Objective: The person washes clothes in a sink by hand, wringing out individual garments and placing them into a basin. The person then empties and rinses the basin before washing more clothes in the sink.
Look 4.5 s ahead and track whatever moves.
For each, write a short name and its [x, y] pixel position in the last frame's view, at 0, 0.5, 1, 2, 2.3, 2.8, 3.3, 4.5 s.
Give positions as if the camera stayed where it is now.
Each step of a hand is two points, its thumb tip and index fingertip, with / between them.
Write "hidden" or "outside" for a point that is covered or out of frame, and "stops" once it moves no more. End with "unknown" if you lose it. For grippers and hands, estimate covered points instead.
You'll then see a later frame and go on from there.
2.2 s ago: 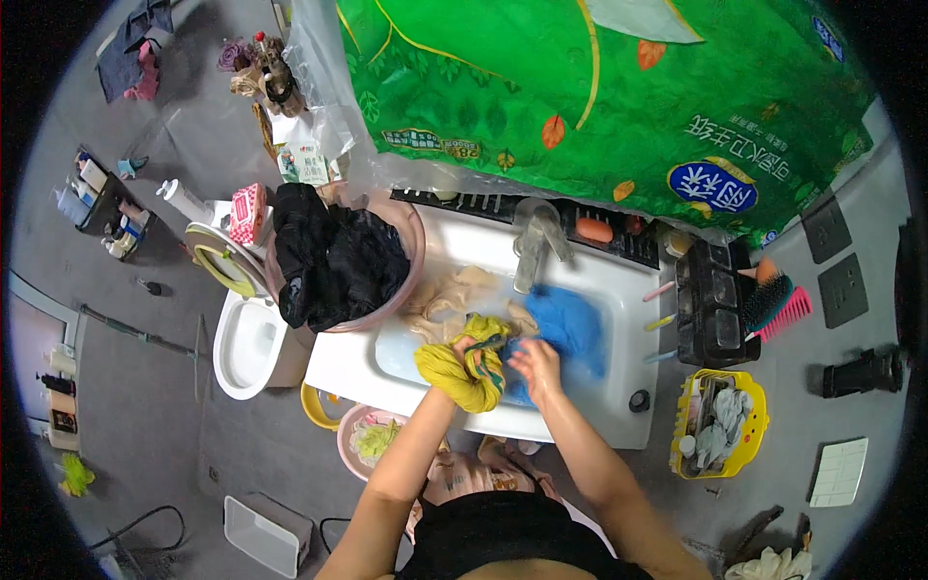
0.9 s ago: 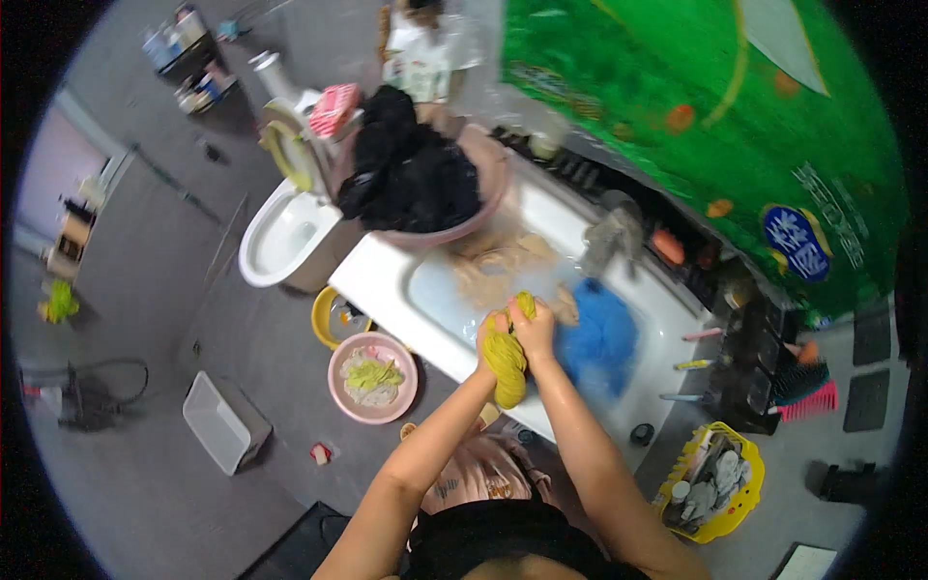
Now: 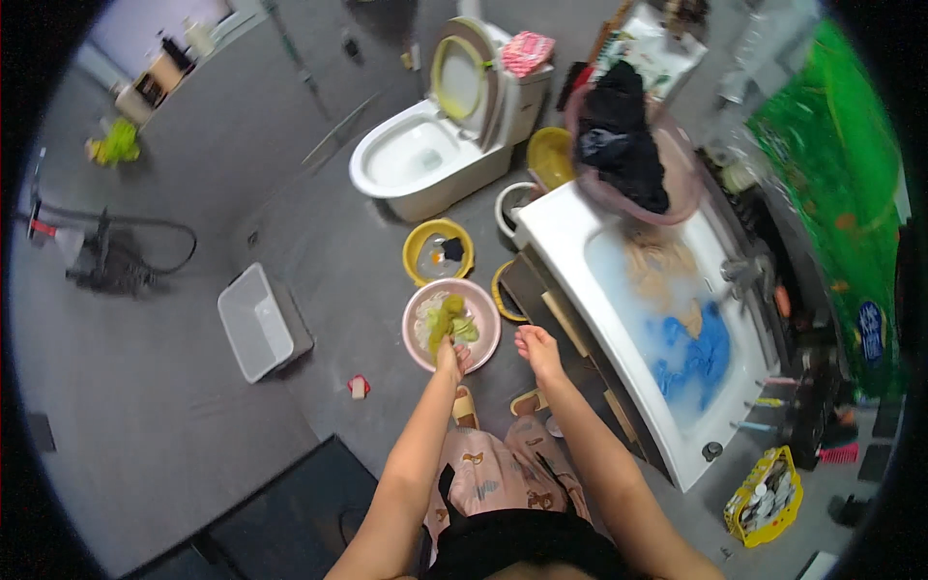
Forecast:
yellow patterned garment: [445, 319] [505, 317] stops
beige garment: [663, 265] [663, 265] [636, 254] [669, 315] [660, 324] [671, 305] [669, 323] [715, 313]
left hand: [444, 333]/[453, 336] [632, 300]/[635, 294] [635, 297]/[637, 282] [666, 310]/[657, 304] [630, 292]/[645, 274] [690, 325]/[677, 324] [665, 292]/[646, 290] [721, 295]/[717, 294]
right hand: [523, 329]/[517, 328] [653, 329]/[663, 320] [650, 370]/[666, 360] [668, 340]/[663, 336] [665, 358]/[680, 358] [682, 310]/[661, 301] [697, 329]/[686, 327] [691, 312]/[703, 296]

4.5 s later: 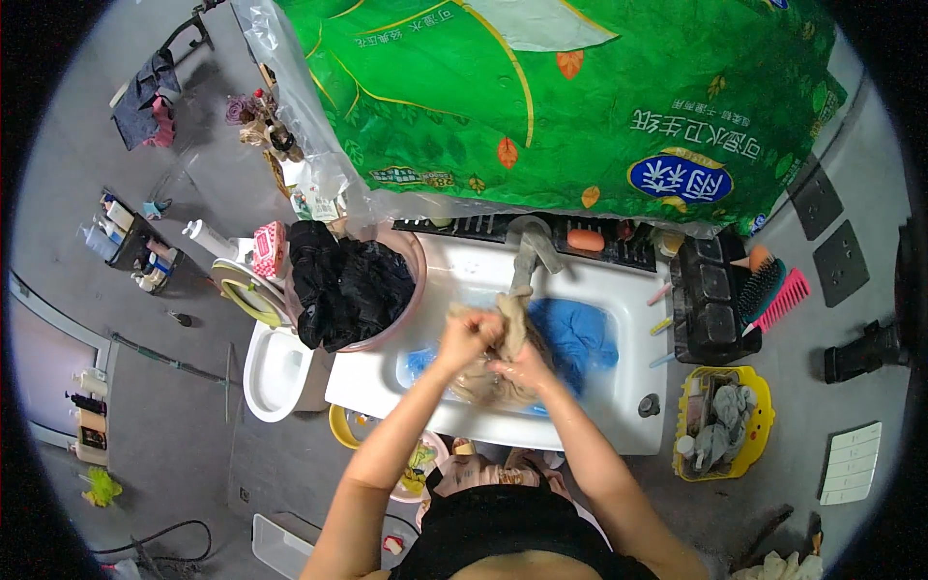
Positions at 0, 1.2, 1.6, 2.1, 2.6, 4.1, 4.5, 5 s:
beige garment: [502, 348] [520, 340] [481, 362] [489, 352] [498, 358] [503, 346] [499, 351] [486, 374]
left hand: [499, 326]/[498, 324] [481, 323]/[511, 317] [455, 353]/[476, 363] [495, 364]/[520, 373] [484, 347]/[516, 345] [496, 348]/[520, 352] [478, 348]/[501, 340] [474, 383]/[496, 391]
right hand: [492, 357]/[497, 330] [520, 351]/[521, 336] [495, 358]/[502, 342] [523, 372]/[517, 350] [520, 385]/[513, 376] [524, 385]/[503, 383] [531, 352]/[494, 352] [494, 359]/[491, 352]

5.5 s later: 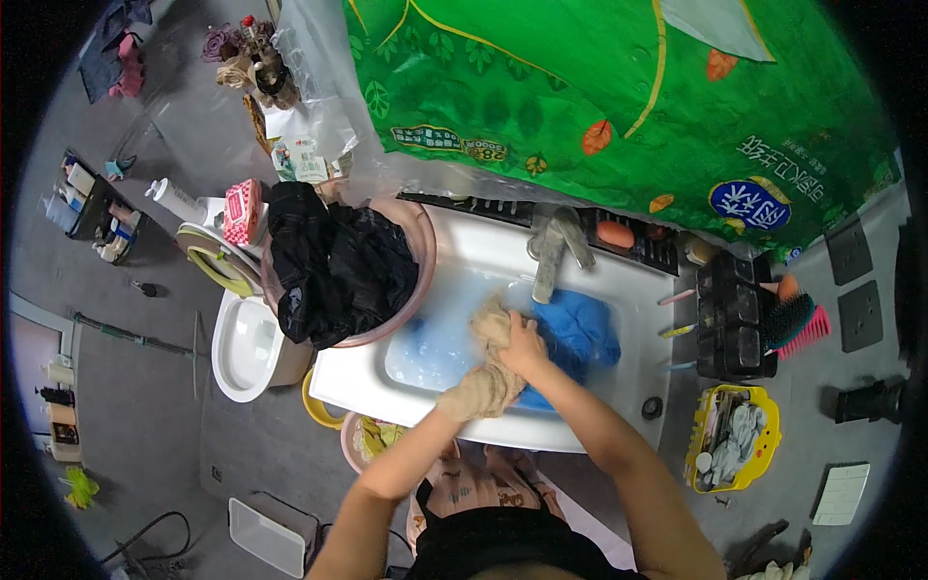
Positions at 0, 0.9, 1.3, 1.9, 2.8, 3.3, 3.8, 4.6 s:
beige garment: [489, 377] [492, 388] [492, 400] [487, 407] [458, 409] [466, 416] [474, 416] [483, 416]
left hand: [507, 391]/[515, 374] [487, 344]/[516, 340] [483, 368]/[511, 363] [475, 360]/[503, 355] [479, 374]/[490, 367] [497, 372]/[498, 346] [489, 365]/[502, 359] [495, 354]/[499, 358]
right hand: [503, 343]/[509, 320] [531, 350]/[508, 352] [516, 343]/[509, 336] [499, 351]/[517, 341] [501, 352]/[491, 348] [509, 355]/[500, 352] [530, 336]/[506, 335] [502, 358]/[508, 351]

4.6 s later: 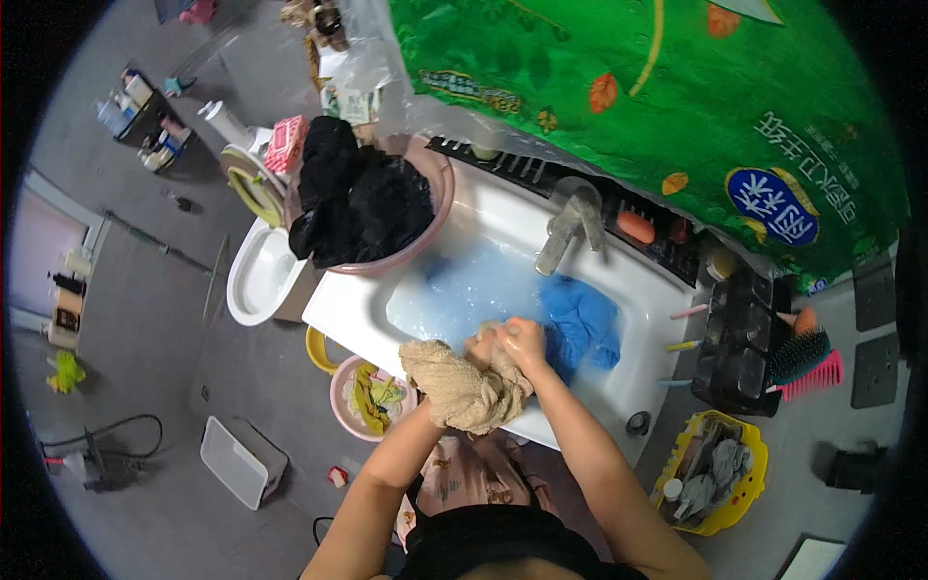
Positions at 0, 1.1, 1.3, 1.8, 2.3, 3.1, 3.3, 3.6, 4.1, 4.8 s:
beige garment: [467, 389] [356, 427] [367, 406] [367, 406] [367, 406] [367, 406] [367, 406] [367, 406] [367, 406] hidden
blue garment: [580, 325] [580, 325] [580, 325] [580, 325] [563, 339] [504, 330] [507, 337] [517, 339] [496, 333] [515, 349]
left hand: [492, 325]/[496, 331] [342, 423]/[337, 415] [356, 429]/[353, 427] [428, 378]/[435, 373] [525, 364]/[517, 343] [476, 311]/[466, 306] [492, 298]/[500, 280] [489, 329]/[487, 314] [405, 295]/[410, 289] [500, 343]/[508, 330]
right hand: [497, 329]/[506, 325] [361, 416]/[360, 407] [377, 415]/[377, 408] [533, 356]/[536, 345] [551, 348]/[567, 347] [532, 350]/[540, 335] [542, 381]/[545, 370] [536, 355]/[559, 353] [564, 358]/[569, 361] [546, 353]/[568, 334]

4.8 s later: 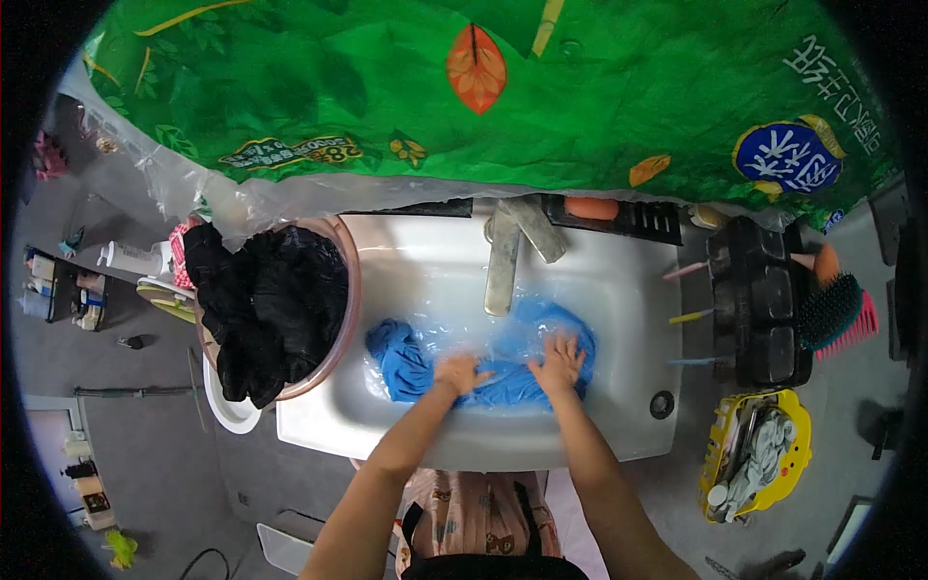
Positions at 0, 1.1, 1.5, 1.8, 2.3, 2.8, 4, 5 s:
blue garment: [497, 371] [483, 363] [492, 362] [500, 360] [493, 369] [480, 366] [484, 368] [469, 354]
left hand: [479, 371]/[482, 352] [473, 359]/[475, 346] [467, 356]/[462, 326] [475, 356]/[475, 330] [503, 406]/[513, 391] [467, 373]/[459, 365] [562, 388]/[553, 370] [518, 333]/[519, 310]
right hand: [531, 361]/[548, 331] [522, 367]/[523, 358] [569, 360]/[583, 341] [502, 380]/[501, 384] [508, 352]/[490, 346] [499, 387]/[510, 373] [551, 353]/[532, 348] [569, 359]/[560, 366]

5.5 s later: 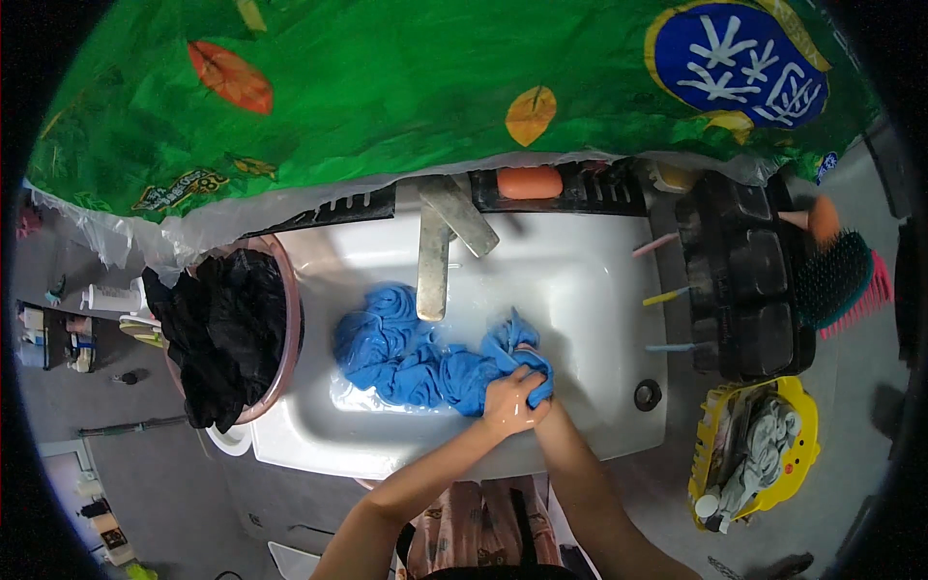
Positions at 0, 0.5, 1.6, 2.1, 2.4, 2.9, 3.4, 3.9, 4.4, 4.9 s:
blue garment: [442, 365] [438, 357] [428, 356] [392, 362] [408, 375] [413, 361] [411, 355] [422, 347] [424, 347] [405, 376]
left hand: [540, 397]/[539, 379] [491, 328]/[492, 319] [385, 398]/[389, 389] [374, 370]/[441, 354] [377, 368]/[430, 350] [406, 352]/[432, 340] [394, 350]/[431, 346] [418, 346]/[423, 344] [417, 343]/[433, 342] [385, 404]/[421, 387]
right hand: [522, 335]/[500, 335] [554, 364]/[580, 346] [443, 383]/[447, 348] [407, 406]/[412, 380] [431, 405]/[423, 391] [447, 418]/[465, 358] [436, 404]/[432, 397] [447, 410]/[469, 373] [437, 412]/[437, 402] [439, 401]/[413, 375]

